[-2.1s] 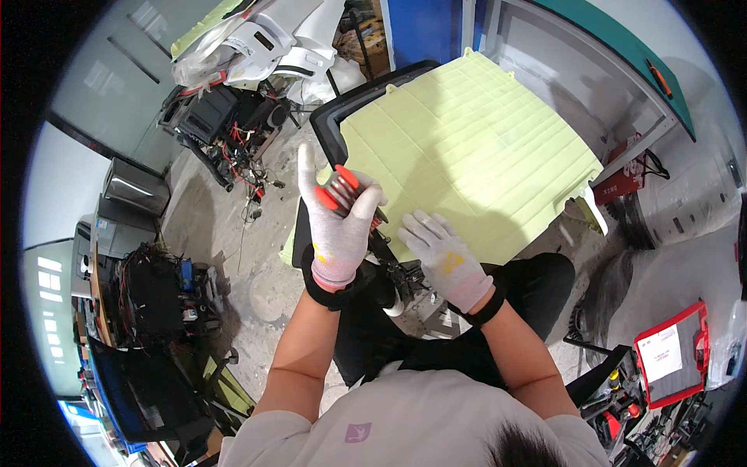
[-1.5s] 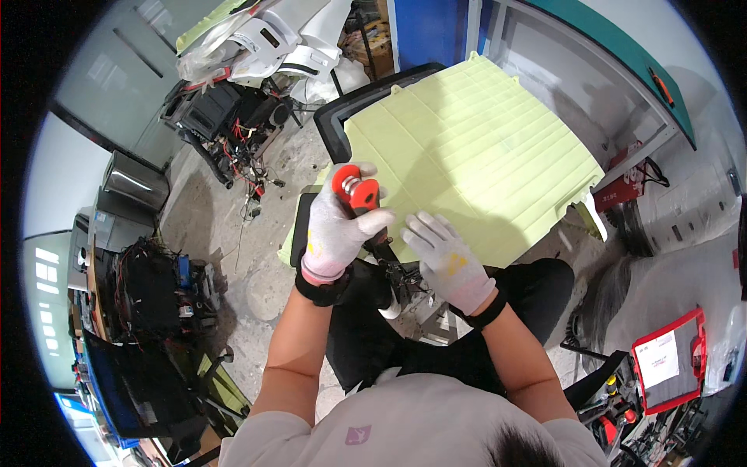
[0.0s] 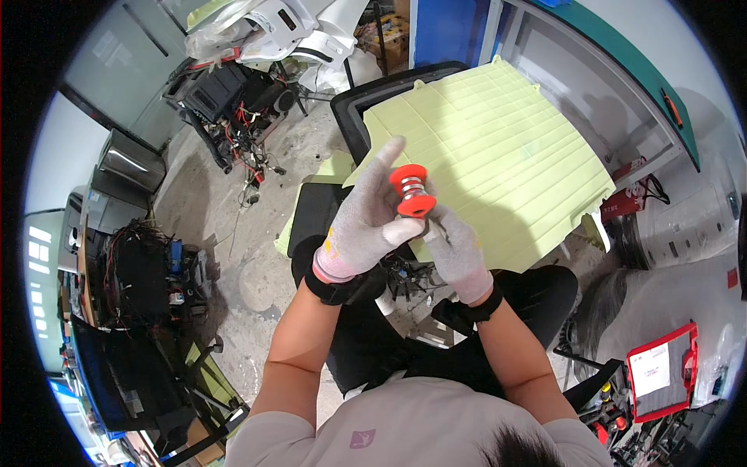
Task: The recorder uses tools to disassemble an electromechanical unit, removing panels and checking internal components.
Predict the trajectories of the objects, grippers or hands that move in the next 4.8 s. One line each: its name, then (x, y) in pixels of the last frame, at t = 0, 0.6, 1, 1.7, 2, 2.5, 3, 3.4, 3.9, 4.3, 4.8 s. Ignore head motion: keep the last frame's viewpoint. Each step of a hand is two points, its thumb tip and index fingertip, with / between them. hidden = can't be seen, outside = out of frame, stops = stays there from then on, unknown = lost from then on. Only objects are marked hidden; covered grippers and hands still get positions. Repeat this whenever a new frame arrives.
red and black folding hex key set: (412, 195) (400, 181) (391, 197) (403, 180) (414, 189) (392, 189) (416, 193) (404, 190) (418, 204) (397, 193) (417, 195)
left hand: (424, 221)/(394, 142) (412, 197)/(401, 149) (434, 208)/(404, 170) (435, 201)/(415, 157) (437, 206)/(408, 162) (442, 204)/(413, 177) (443, 231)/(427, 169) (442, 214)/(414, 186) (438, 240)/(431, 184) (433, 218)/(422, 172) (441, 218)/(419, 160)
right hand: (425, 225)/(417, 206) (425, 226)/(423, 207) (430, 231)/(429, 197) (427, 227)/(426, 200) (423, 235)/(425, 208) (421, 235)/(419, 218) (433, 227)/(426, 208) (427, 234)/(422, 207) (436, 228)/(428, 206) (424, 240)/(420, 214) (430, 232)/(427, 213)

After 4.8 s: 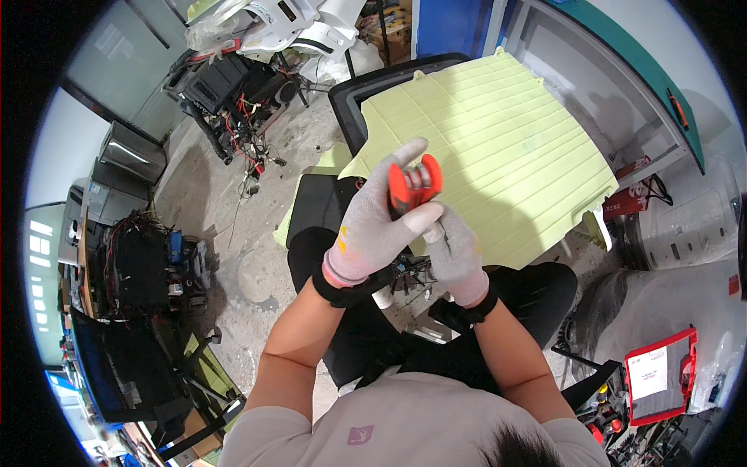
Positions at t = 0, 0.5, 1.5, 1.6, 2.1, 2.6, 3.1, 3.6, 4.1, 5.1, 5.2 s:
red and black folding hex key set: (412, 187) (392, 190) (432, 194) (400, 185) (400, 177) (395, 186) (401, 177) (382, 191) (404, 185) (413, 188) (415, 188)
left hand: (436, 212)/(415, 152) (444, 216)/(407, 182) (435, 240)/(429, 184) (431, 222)/(410, 172) (420, 201)/(406, 159) (430, 220)/(400, 168) (418, 199)/(391, 142) (431, 221)/(402, 182) (422, 213)/(417, 167) (439, 215)/(420, 176) (438, 212)/(418, 174)
right hand: (425, 225)/(423, 206) (425, 226)/(420, 200) (427, 223)/(422, 206) (428, 224)/(420, 205) (412, 237)/(419, 210) (397, 246)/(415, 196) (423, 227)/(424, 195) (415, 241)/(410, 208) (427, 221)/(422, 197) (415, 235)/(418, 209) (417, 231)/(421, 205)

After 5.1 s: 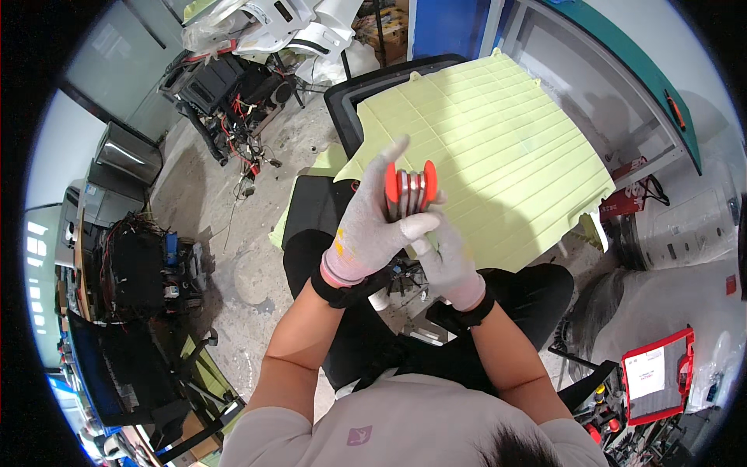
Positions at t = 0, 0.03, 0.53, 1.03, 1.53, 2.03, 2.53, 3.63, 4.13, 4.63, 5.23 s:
red and black folding hex key set: (410, 191) (412, 191) (409, 178) (383, 193) (410, 194) (387, 191) (398, 180) (371, 192) (394, 199) (309, 205) (351, 260)
left hand: (436, 219)/(417, 179) (434, 216)/(415, 178) (409, 205)/(406, 167) (429, 215)/(400, 172) (436, 229)/(394, 141) (440, 218)/(406, 172) (423, 200)/(398, 167) (406, 209)/(394, 192) (436, 223)/(406, 182) (337, 194)/(332, 191) (364, 248)/(377, 249)
right hand: (411, 238)/(414, 213) (413, 235)/(418, 208) (407, 242)/(418, 205) (415, 242)/(420, 202) (419, 235)/(420, 197) (426, 245)/(416, 211) (406, 249)/(418, 206) (406, 239)/(412, 226) (406, 237)/(404, 219) (403, 238)/(406, 229) (418, 242)/(416, 222)

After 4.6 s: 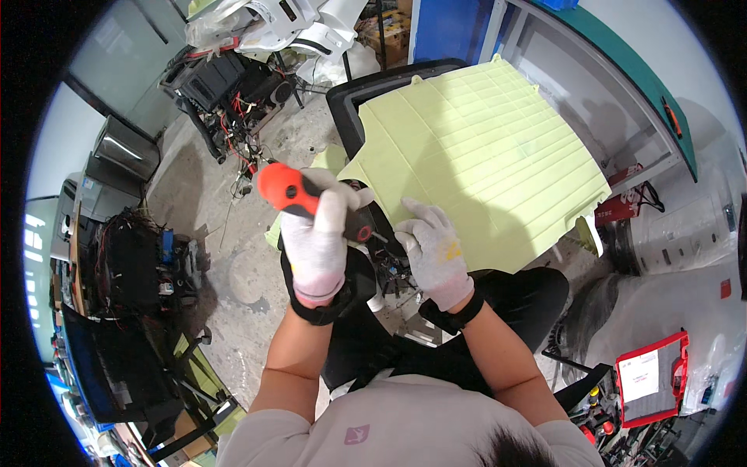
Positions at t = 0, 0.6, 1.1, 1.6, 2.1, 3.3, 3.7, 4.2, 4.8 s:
red and black folding hex key set: (313, 202) (351, 259) (365, 255) (338, 286) (313, 281) (268, 272) (237, 321) (246, 361) (242, 342)
light green ribbed panel: (482, 163) (482, 163) (482, 163) (482, 163) (482, 163) (472, 159) (282, 161) (286, 238) (310, 193)
left hand: (341, 191)/(336, 188) (364, 246)/(376, 248) (379, 244)/(396, 243) (325, 275)/(375, 247) (296, 267)/(350, 240) (254, 263)/(281, 242) (224, 316)/(234, 306) (233, 357)/(237, 350) (227, 336)/(231, 326)
right hand: (402, 238)/(405, 230) (417, 241)/(415, 223) (430, 251)/(423, 228) (382, 286)/(374, 268) (376, 278)/(371, 258) (535, 225)/(518, 213) (292, 210)/(290, 210) (275, 234)/(274, 241) (302, 216)/(303, 216)

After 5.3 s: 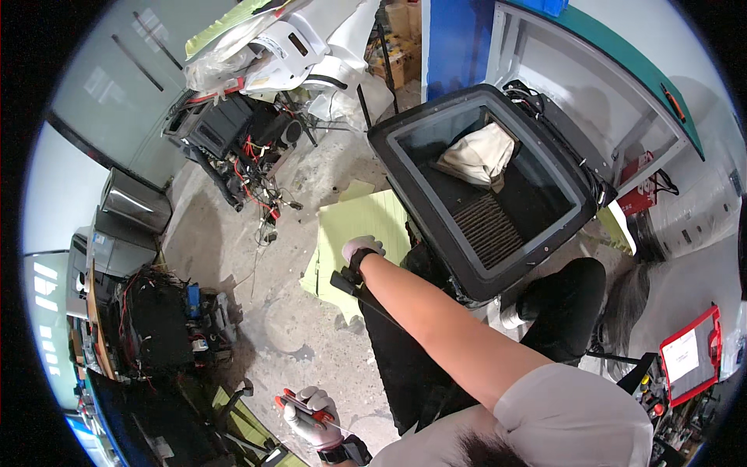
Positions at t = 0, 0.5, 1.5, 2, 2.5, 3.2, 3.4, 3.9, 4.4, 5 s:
red and black folding hex key set: (305, 409) (319, 371) (348, 217) (399, 173) (439, 165) (482, 107) (462, 109) (335, 201) (412, 202) (426, 198)
light green ribbed panel: (362, 248) (454, 270) stops
black electromechanical unit with open tank: (484, 193) (484, 193) (484, 193) (484, 193) (484, 193) (484, 193) (484, 193) (542, 194) (533, 200) (535, 202)
left hand: (287, 406)/(293, 396) (304, 367)/(316, 357) (340, 207)/(362, 196) (397, 160)/(414, 162) (439, 155)/(441, 159) (486, 94)/(487, 100) (466, 100)/(473, 108) (336, 184)/(347, 186) (424, 183)/(422, 188) (439, 183)/(434, 186)
right hand: (350, 247)/(363, 244) (457, 301)/(444, 284) (572, 274)/(573, 276) (590, 285)/(592, 288) (614, 306)/(618, 298) (610, 314)/(612, 303) (605, 302)/(606, 294) (586, 272)/(592, 274) (591, 250)/(600, 263) (600, 232)/(601, 243)

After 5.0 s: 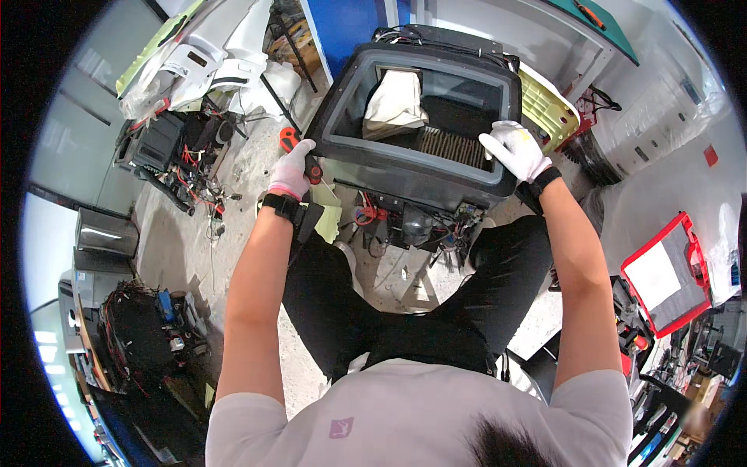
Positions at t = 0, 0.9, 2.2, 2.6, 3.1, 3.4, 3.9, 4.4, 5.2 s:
red and black folding hex key set: (302, 158) (369, 232) (451, 283) (446, 283) (447, 282) (448, 277) (454, 272) (500, 236) (486, 214)
black electromechanical unit with open tank: (418, 134) (411, 165) (411, 165) (411, 165) (411, 165) (411, 165) (411, 157) (412, 144) (412, 129)
left hand: (309, 142)/(309, 145) (386, 227)/(384, 220) (444, 294)/(459, 283) (438, 288)/(434, 270) (430, 274)/(425, 257) (325, 152)/(304, 145) (306, 130)/(305, 129) (301, 135)/(303, 131) (289, 121)/(281, 121)
right hand: (482, 141)/(495, 155) (470, 236)/(478, 216) (458, 247)/(443, 247) (455, 249)/(441, 253) (457, 246)/(446, 253) (463, 243)/(449, 250) (469, 242)/(459, 246) (531, 212)/(515, 206) (503, 181)/(490, 187)

